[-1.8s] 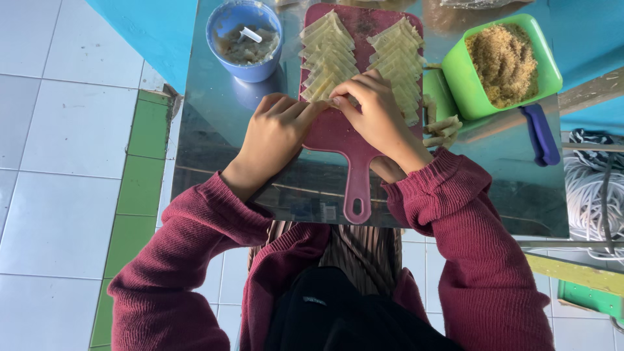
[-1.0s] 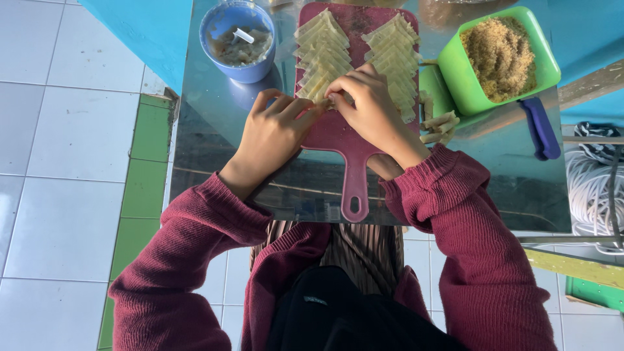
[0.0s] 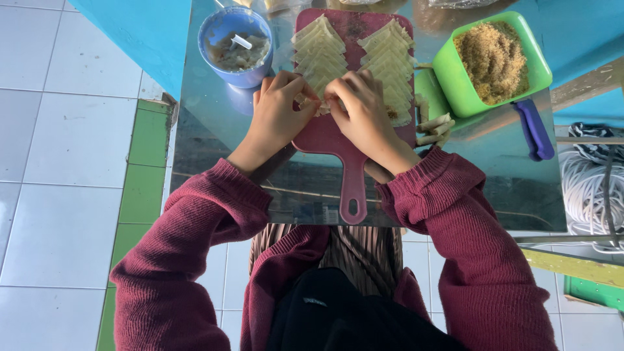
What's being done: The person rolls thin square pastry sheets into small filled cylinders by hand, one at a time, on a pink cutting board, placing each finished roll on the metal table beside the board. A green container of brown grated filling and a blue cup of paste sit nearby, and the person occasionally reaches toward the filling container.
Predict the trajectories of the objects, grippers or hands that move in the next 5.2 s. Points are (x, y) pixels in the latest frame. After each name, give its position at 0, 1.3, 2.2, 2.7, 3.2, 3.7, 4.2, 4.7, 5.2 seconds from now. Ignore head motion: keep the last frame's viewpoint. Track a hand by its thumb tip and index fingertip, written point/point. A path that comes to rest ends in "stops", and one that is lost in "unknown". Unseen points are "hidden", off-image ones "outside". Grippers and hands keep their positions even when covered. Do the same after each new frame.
thin pastry sheet with filling: (321, 105) (326, 96) (322, 84) (432, 86) hidden hidden hidden hidden hidden
left hand: (316, 106)/(312, 97) (320, 94)/(318, 89) (314, 113)/(319, 103) (317, 109)/(324, 93) (355, 112)/(349, 100) (369, 110)/(364, 100) (364, 115)/(352, 104) (356, 110)/(353, 103) (376, 113)/(373, 106)
right hand: (331, 101)/(330, 95) (334, 100)/(334, 95) (333, 81)/(332, 70) (437, 91)/(445, 84) (399, 116)/(406, 112) (395, 114)/(403, 104) (393, 117)/(397, 104) stops

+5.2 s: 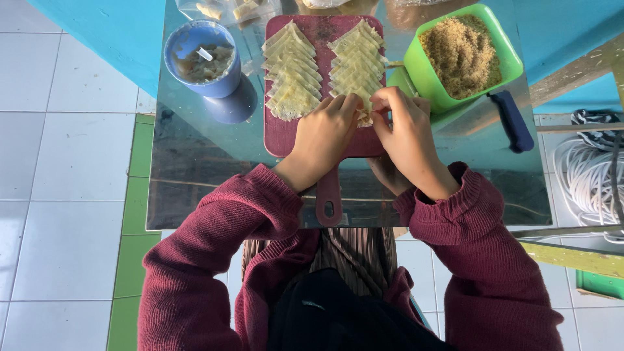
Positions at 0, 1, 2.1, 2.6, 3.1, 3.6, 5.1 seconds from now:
right hand: (373, 113)/(377, 100) (380, 115)/(376, 111) (366, 123)/(369, 113) (372, 108)/(374, 100) stops

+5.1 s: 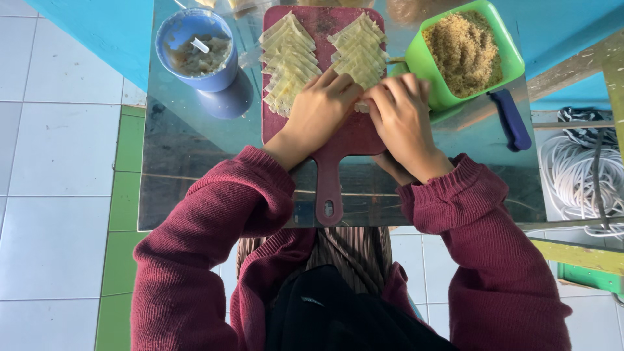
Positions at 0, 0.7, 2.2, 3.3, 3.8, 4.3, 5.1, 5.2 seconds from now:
thin pastry sheet with filling: (362, 106) (363, 99) (369, 93) (412, 105) stops
left hand: (355, 103)/(356, 93) (354, 103)/(357, 82) (352, 97)/(357, 88) (347, 105)/(356, 96) (343, 103)/(350, 89) (333, 98)/(335, 86) (354, 106)/(340, 81) (359, 104)/(342, 77)
right hand: (370, 102)/(369, 98) (370, 105)/(367, 93) (375, 94)/(374, 90) (430, 97)/(436, 89) (446, 70)/(444, 60) (457, 59)/(461, 60) (369, 99)/(365, 90) (367, 96)/(365, 88)

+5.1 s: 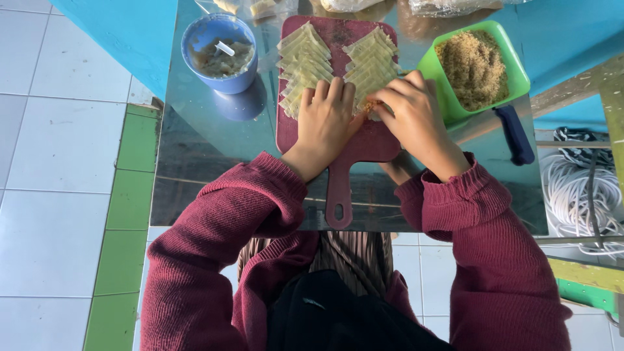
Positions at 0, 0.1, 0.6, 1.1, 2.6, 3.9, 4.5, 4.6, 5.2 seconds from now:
thin pastry sheet with filling: (291, 107) (291, 107) (291, 107) (291, 107) (291, 107) (318, 107) (315, 105) (314, 104) (309, 112)
left hand: (361, 115)/(349, 90) (366, 114)/(351, 86) (361, 103)/(363, 94) (356, 98)/(359, 95) (317, 116)/(292, 88) (311, 105)/(308, 90) (319, 107)/(312, 104) (319, 107)/(313, 104) (314, 118)/(307, 103)
right hand: (376, 109)/(373, 100) (375, 107)/(373, 98) (378, 97)/(381, 97) (466, 92)/(464, 82) (318, 108)/(314, 98) (337, 99)/(337, 95) (330, 105)/(335, 96) (327, 100)/(332, 89) (336, 118)/(321, 108)

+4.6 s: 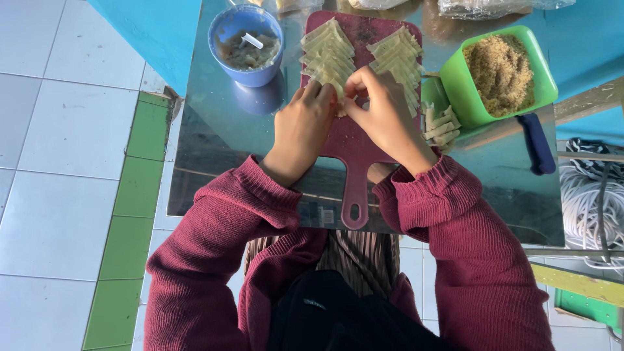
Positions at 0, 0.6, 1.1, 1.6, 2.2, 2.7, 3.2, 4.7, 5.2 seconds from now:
thin pastry sheet with filling: (339, 101) (334, 109) (335, 110) (333, 103) (335, 102) (334, 97) (333, 94) (374, 71) hidden
left hand: (335, 105)/(329, 101) (329, 115)/(324, 100) (318, 112)/(319, 104) (323, 99)/(319, 92) (325, 101)/(322, 96) (325, 99)/(323, 91) (322, 96)/(325, 89) (321, 110)/(323, 98) (362, 106)/(355, 95)
right hand: (344, 98)/(350, 87) (351, 117)/(337, 105) (346, 112)/(338, 107) (336, 105)/(339, 100) (336, 105)/(338, 99) (338, 100)/(340, 93) (337, 97)/(340, 93) (374, 78)/(380, 68) (405, 111)/(412, 108)

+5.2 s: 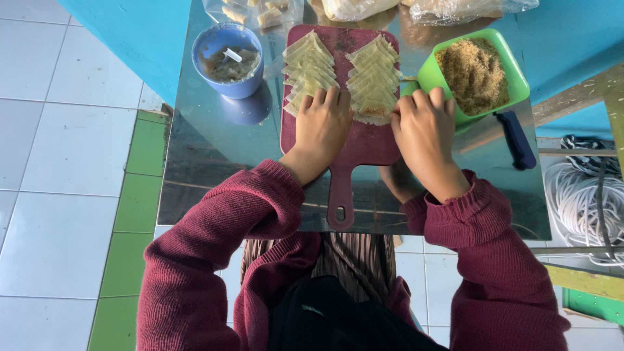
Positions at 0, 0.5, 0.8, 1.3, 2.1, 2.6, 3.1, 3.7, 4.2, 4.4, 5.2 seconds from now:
left hand: (350, 113)/(343, 102) (358, 112)/(352, 98) (367, 107)/(367, 97) (372, 111)/(369, 101) (359, 121)/(362, 115) (366, 108)/(361, 100) (364, 102)/(363, 98) (364, 105)/(364, 102) (361, 113)/(365, 104) (362, 106)/(365, 98) (362, 105)/(361, 96)
right hand: (392, 116)/(399, 113) (392, 116)/(397, 106) (389, 112)/(393, 99) (385, 112)/(387, 99) (388, 126)/(374, 115) (375, 109)/(378, 102) (376, 111)/(377, 105) (377, 113)/(379, 105) stops

